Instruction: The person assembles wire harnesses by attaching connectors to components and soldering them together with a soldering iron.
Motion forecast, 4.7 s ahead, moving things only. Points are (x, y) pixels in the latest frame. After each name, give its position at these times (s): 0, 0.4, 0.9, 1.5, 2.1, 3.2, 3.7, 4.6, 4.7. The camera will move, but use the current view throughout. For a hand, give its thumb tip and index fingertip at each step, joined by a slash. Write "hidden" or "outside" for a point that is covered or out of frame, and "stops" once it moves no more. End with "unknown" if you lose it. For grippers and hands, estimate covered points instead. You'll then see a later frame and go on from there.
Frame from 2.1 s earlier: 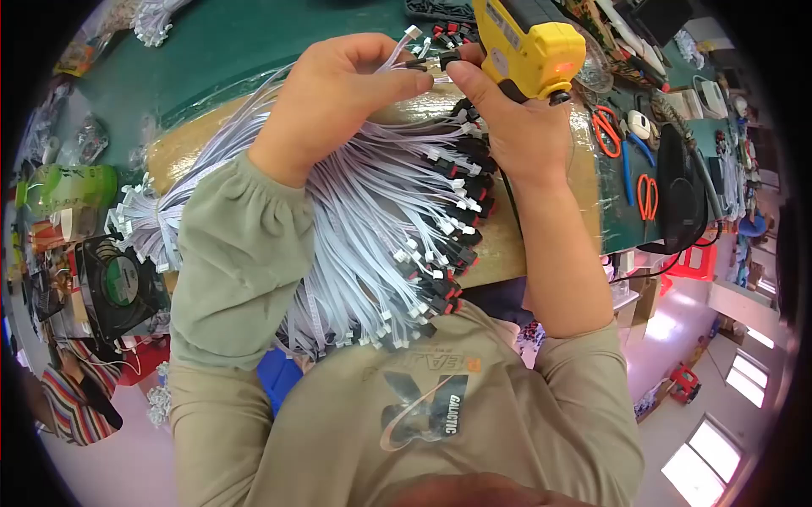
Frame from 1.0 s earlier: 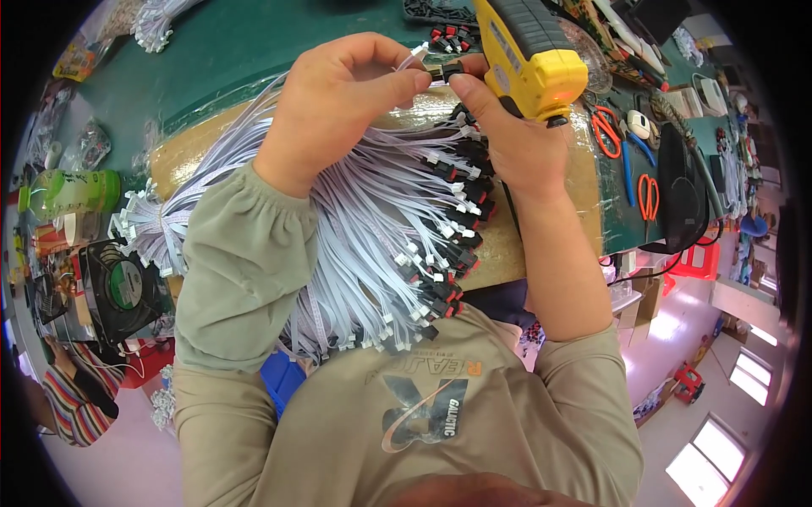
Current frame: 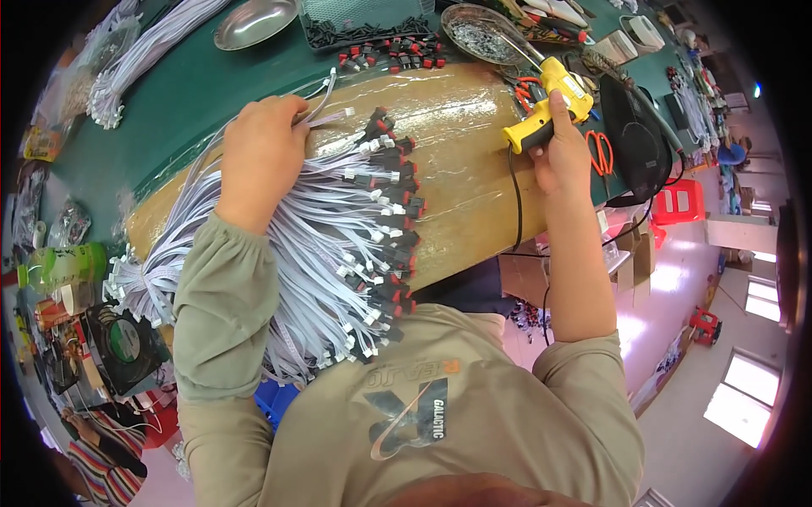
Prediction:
yellow soldering gun: (561, 96) (547, 96) (481, 143) stops
white ribbon cable with connectors: (324, 96) (327, 76) (331, 89) (319, 78) (298, 74) (306, 78) (307, 77) (319, 80) (317, 79)
left hand: (300, 123)/(301, 111) (295, 110)/(302, 100) (320, 102)/(328, 92) (313, 93)/(317, 87) (298, 88)/(301, 80) (306, 93)/(309, 85) (308, 93)/(311, 85) (315, 98)/(318, 84) (315, 96)/(317, 84)
right hand: (560, 96)/(542, 104) (556, 108)/(541, 114) (446, 46)/(450, 35) (393, 27)/(392, 25) (397, 14)/(403, 7) (323, 55)/(310, 39) (322, 57)/(305, 36) (325, 82)/(330, 70) (324, 80)/(337, 75)

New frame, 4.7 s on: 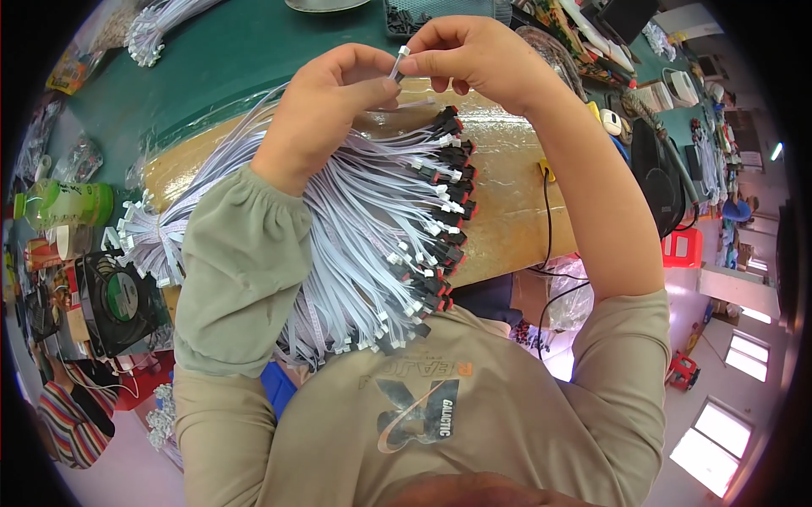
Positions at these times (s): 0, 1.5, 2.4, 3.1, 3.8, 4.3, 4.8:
yellow soldering gun: (547, 171) (547, 171) (547, 171) (547, 171) (547, 171) (547, 171) (586, 139)
white ribbon cable with connectors: (397, 63) (383, 61) (381, 58) (384, 60) (368, 65) (370, 63) (353, 78)
black and red switch: hidden (455, 65) (420, 57) (422, 62) (407, 69) (415, 60) (395, 60)
left hand: (396, 79)/(394, 67) (397, 71)/(401, 68) (396, 69)/(394, 66) (397, 73)/(396, 71) (390, 66)/(372, 83) (389, 67)/(374, 82) (369, 68)/(373, 77)
right hand: (405, 66)/(413, 64) (464, 70)/(457, 58) (443, 56)/(424, 55) (437, 63)/(422, 58) (418, 67)/(406, 54) (425, 64)/(414, 48) (592, 160)/(585, 174)

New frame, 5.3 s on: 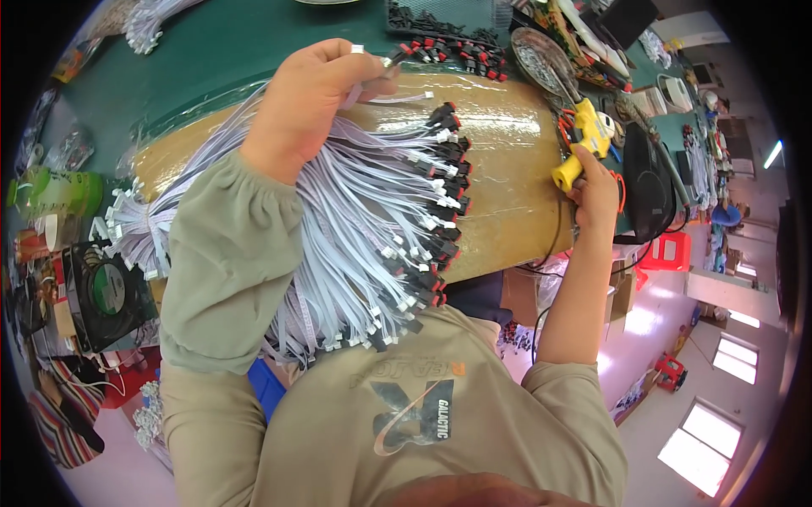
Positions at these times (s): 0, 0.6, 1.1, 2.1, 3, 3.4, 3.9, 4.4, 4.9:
yellow soldering gun: (589, 133) (598, 138) (555, 161) (554, 173) (535, 177) (553, 191) (504, 43) (511, 46) (504, 53)
white ribbon cable with connectors: (357, 66) (356, 72) (357, 83) (358, 86) (357, 86) (360, 84) (388, 70) (405, 71) (392, 71)
black and red switch: (400, 55) (402, 51) (394, 53) (396, 52) (395, 48) (396, 45) (423, 79) (444, 75) (433, 80)
left hand: (374, 61)/(366, 75) (376, 60)/(365, 74) (378, 58)/(361, 74) (380, 57)/(373, 69) (375, 55)/(375, 65) (377, 54)/(379, 64) (405, 85)/(396, 92) (399, 102)/(393, 93) (403, 101)/(401, 90)
right hand: (579, 150)/(575, 161) (554, 191)/(549, 123) (514, 211)/(513, 151) (515, 218)/(510, 153) (492, 209)/(504, 188) (497, 223)/(511, 160) (457, 91)/(470, 57) (451, 81)/(462, 63) (439, 86)/(452, 69)

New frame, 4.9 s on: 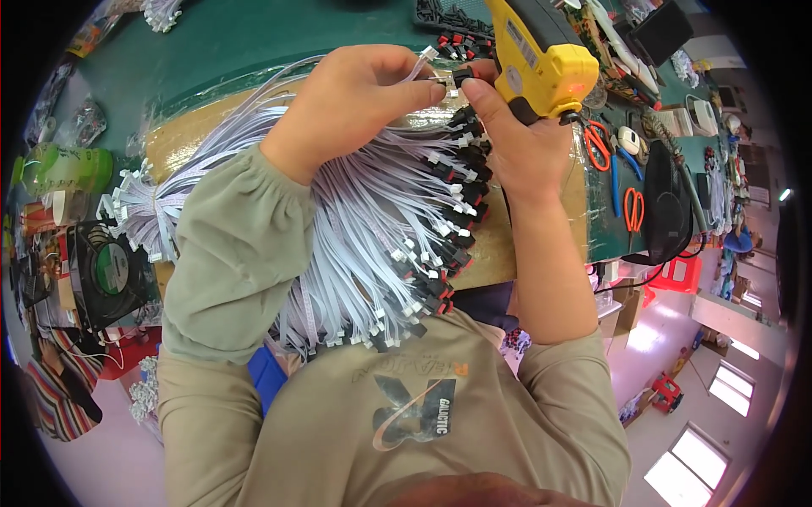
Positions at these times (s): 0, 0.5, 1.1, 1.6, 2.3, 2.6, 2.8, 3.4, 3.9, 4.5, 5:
yellow soldering gun: (540, 58) (521, 59) (533, 67) (551, 72) (630, 159) (613, 155) (611, 140) stops
white ribbon cable with connectors: hidden hidden hidden hidden (415, 59) (440, 77) (440, 71) (431, 66) (417, 63) (406, 58) (412, 58)
left hand: (429, 96)/(428, 85) (431, 96)/(427, 82) (429, 91)/(428, 80) (428, 99)/(424, 85) (413, 100)/(412, 93) (426, 92)/(430, 75) (428, 87)/(431, 71) (436, 96)/(433, 86) (428, 82)/(425, 72) (419, 72)/(412, 62) (421, 75)/(416, 63)
right hand: (469, 85)/(484, 69) (459, 90)/(476, 68) (464, 91)/(486, 69) (473, 90)/(491, 71) (622, 161)/(599, 158) (612, 172)/(605, 188) (575, 141)/(575, 136) (419, 65)/(418, 54) (481, 27)/(480, 20) (479, 13)/(478, 8) (452, 47)/(446, 38)

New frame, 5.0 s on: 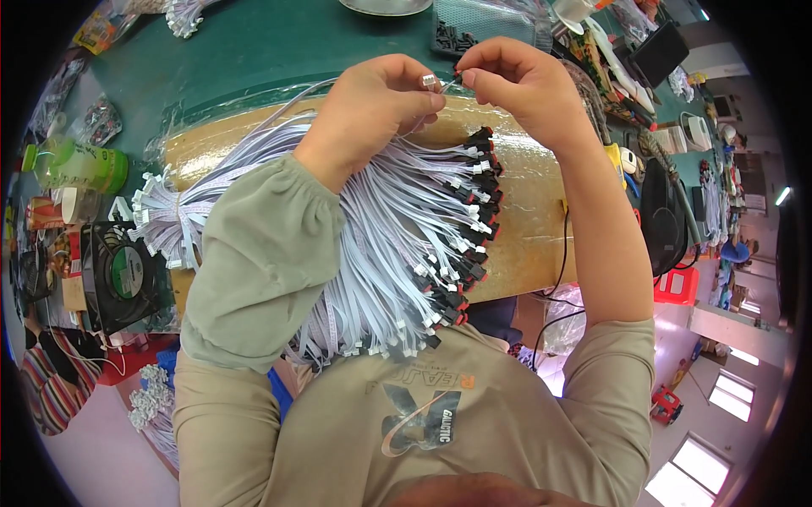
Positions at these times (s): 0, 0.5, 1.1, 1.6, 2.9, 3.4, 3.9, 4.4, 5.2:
white ribbon cable with connectors: (433, 86) (432, 81) (433, 82) (435, 81) (423, 77) (424, 76) (422, 76) (422, 75) (417, 71)
left hand: (441, 103)/(436, 91) (442, 99)/(438, 87) (442, 99)/(438, 87) (441, 103)/(435, 87) (440, 91)/(442, 88) (444, 88)/(443, 86) (444, 87)/(443, 86) stops
right hand: (470, 78)/(463, 68) (477, 77)/(468, 61) (464, 74)/(456, 63) (451, 82)/(444, 70) (465, 85)/(464, 71) (490, 81)/(472, 64) (489, 80)/(469, 75) (481, 76)/(466, 77) (480, 77)/(465, 81)

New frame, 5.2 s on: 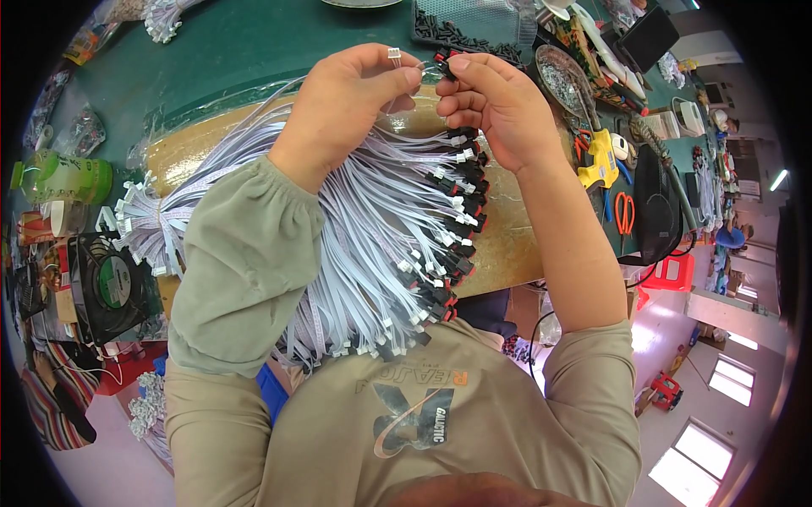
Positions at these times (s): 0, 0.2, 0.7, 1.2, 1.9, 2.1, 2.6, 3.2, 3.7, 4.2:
yellow soldering gun: (599, 158) (599, 158) (599, 158) (599, 158) (599, 158) (599, 158) (600, 165) (661, 171) (577, 175) (560, 169)
white ribbon cable with connectors: (396, 61) (395, 60) (398, 61) (393, 61) (386, 65) (375, 70) (373, 78) (373, 72) (374, 76) (375, 80)
black and red switch: (447, 63) (446, 64) (446, 65) (435, 71) (437, 62) (422, 65) (416, 58) stops
left hand: (419, 71)/(417, 70) (420, 68)/(419, 69) (419, 71)/(418, 69) (415, 67)/(410, 76) (410, 71)/(399, 80) (396, 70)/(391, 81) (393, 61)/(395, 71) stops
right hand: (461, 65)/(446, 70) (462, 63)/(447, 70) (455, 65)/(446, 65) (445, 65)/(431, 58) (461, 60)/(452, 47) (560, 116)/(551, 108) (579, 166)/(585, 202) (624, 192)/(626, 152) (538, 214)/(534, 152) (526, 203)/(527, 164)

